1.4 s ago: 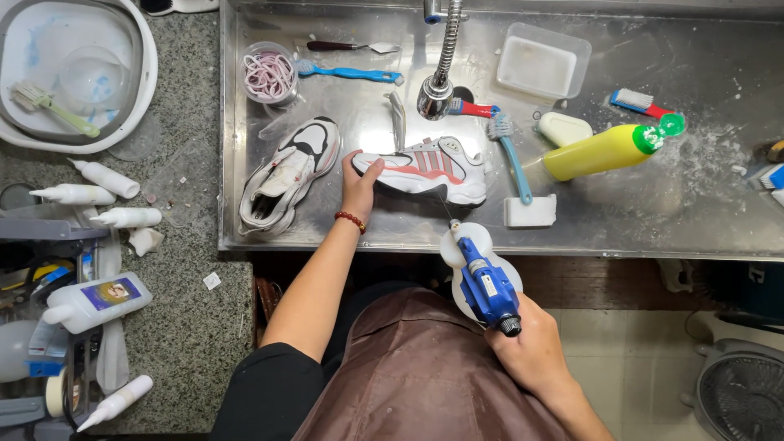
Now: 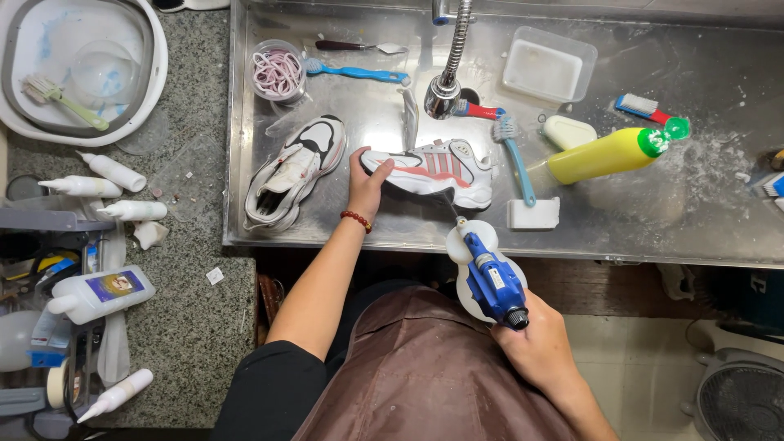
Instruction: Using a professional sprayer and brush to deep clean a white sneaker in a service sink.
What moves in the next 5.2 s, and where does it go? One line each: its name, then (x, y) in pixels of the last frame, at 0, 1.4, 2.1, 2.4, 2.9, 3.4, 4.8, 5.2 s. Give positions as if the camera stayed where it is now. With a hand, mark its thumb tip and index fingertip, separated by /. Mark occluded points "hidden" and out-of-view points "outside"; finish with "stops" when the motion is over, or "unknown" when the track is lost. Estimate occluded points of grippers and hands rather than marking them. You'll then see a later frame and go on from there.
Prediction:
white sneaker with pink stripes: (431, 173) (419, 171) (415, 177) stops

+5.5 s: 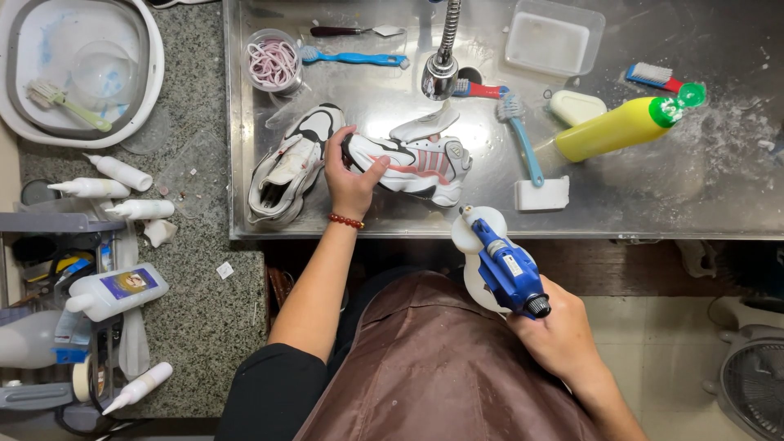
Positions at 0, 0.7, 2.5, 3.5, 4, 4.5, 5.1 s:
left hand: (386, 159)/(355, 129) (387, 159)/(356, 129) (379, 145)/(347, 120) (380, 147)/(348, 122) (379, 142)/(346, 121) stops
right hand: (514, 315)/(506, 284) (514, 313)/(506, 281) (522, 312)/(522, 285) (521, 307)/(518, 279) (516, 310)/(514, 282) (520, 315)/(522, 287) (517, 317)/(520, 295)

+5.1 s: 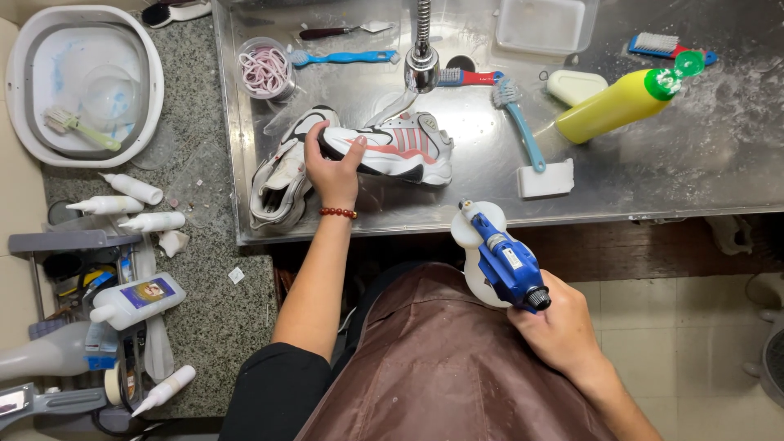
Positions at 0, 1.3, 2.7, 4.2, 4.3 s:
left hand: (362, 138)/(329, 123) (366, 145)/(330, 127) (366, 149)/(330, 131) stops

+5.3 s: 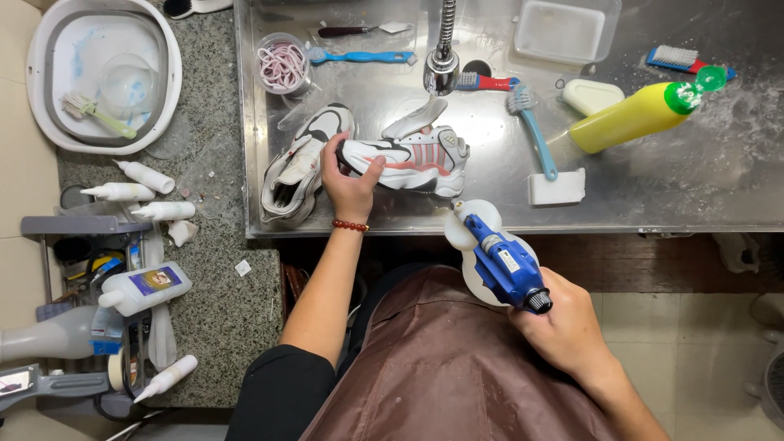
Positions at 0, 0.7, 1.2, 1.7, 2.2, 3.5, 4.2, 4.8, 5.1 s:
white sneaker with pink stripes: (408, 162) (412, 168) (412, 167) (412, 168) (402, 174) (401, 188) (410, 186) stops
blue spray gun with white tank: (502, 261) (516, 251) (518, 249) (522, 247) (526, 246) (490, 253) (486, 248) (489, 242) (491, 240)
left hand: (382, 158)/(346, 134) (388, 167)/(356, 142) (387, 168)/(354, 142) (387, 169)/(354, 143) (368, 185)/(341, 152) (396, 156)/(388, 160) (413, 163)/(406, 160) (415, 165)/(408, 162) (416, 169)/(409, 166)
right hand: (515, 308)/(519, 285) (523, 298)/(521, 270) (524, 297)/(523, 269) (524, 296)/(525, 269) (527, 297)/(527, 274) (497, 300)/(503, 278) (496, 292)/(502, 271) (498, 291)/(505, 267) (499, 287)/(503, 263)

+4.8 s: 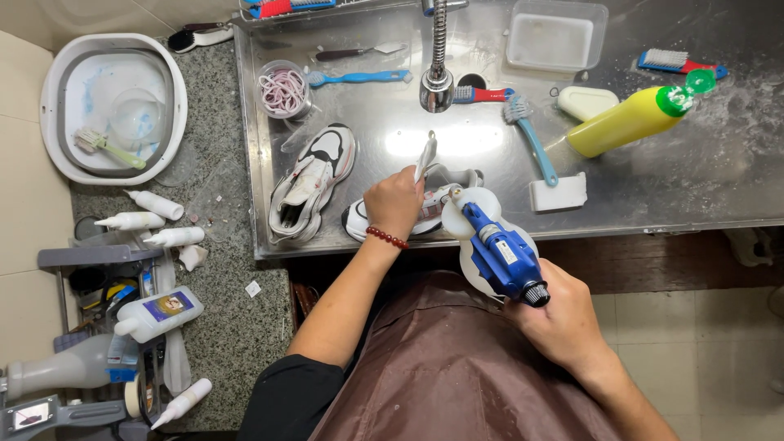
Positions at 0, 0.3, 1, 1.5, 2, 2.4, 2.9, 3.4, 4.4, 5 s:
blue spray gun with white tank: (500, 252) (501, 250) (499, 255) (509, 251) (505, 290) (510, 305) (511, 301) (515, 290) (518, 274) (537, 269)
left hand: (421, 181)/(415, 179) (423, 185)/(416, 182) (423, 188)/(418, 180) (423, 197)/(420, 177) (409, 203)/(413, 170) (410, 198)/(416, 169) (412, 197)/(415, 170) (413, 202)/(417, 172) (375, 161)/(396, 152) (388, 165)/(414, 162)
right hand: (511, 301)/(517, 276) (512, 297)/(515, 273) (511, 302)/(515, 280) (516, 298)/(518, 275) (517, 328)/(525, 301) (523, 340)/(526, 307) (519, 335)/(524, 305) (517, 324)/(529, 299) (522, 316)/(531, 297) (532, 316)/(535, 290)

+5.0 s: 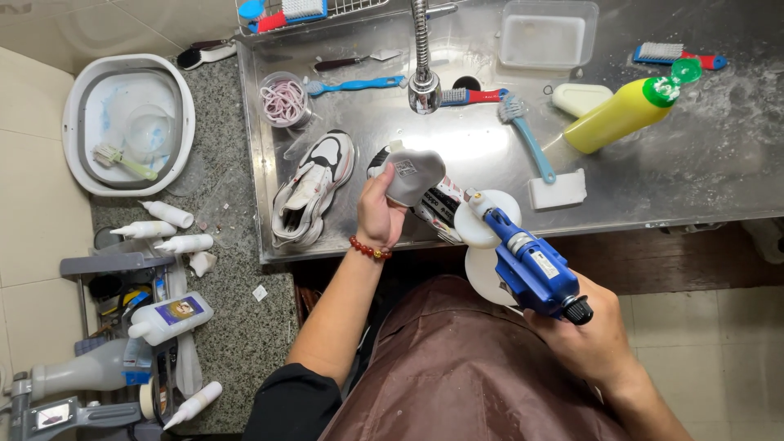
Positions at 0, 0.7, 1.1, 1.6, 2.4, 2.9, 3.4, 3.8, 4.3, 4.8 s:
white sneaker with pink stripes: (423, 196) (423, 196) (419, 193) (400, 175) (305, 213) (305, 213) (305, 213) (379, 167) (419, 157) (438, 112)
blue spray gun with white tank: (527, 262) (522, 261) (517, 262) (504, 274) (201, 352) (191, 375) (186, 422) (186, 422) hidden hidden
left hand: (386, 165)/(412, 161) (395, 167)/(419, 167) (407, 168)/(427, 166) (359, 119)/(362, 113) outside/(149, 432) (222, 424)/(217, 415) (325, 263)/(306, 251) (400, 188)/(368, 168) (415, 171)/(404, 149) (433, 146)/(424, 112)
right hand: (529, 312)/(532, 286) (525, 308)/(523, 278) (521, 309)/(518, 277) (521, 309)/(515, 289) (264, 345)/(247, 329) (250, 362)/(224, 340) (397, 223)/(396, 218) (445, 19)/(446, 29) (440, 78)/(443, 54) (460, 144)/(471, 135)

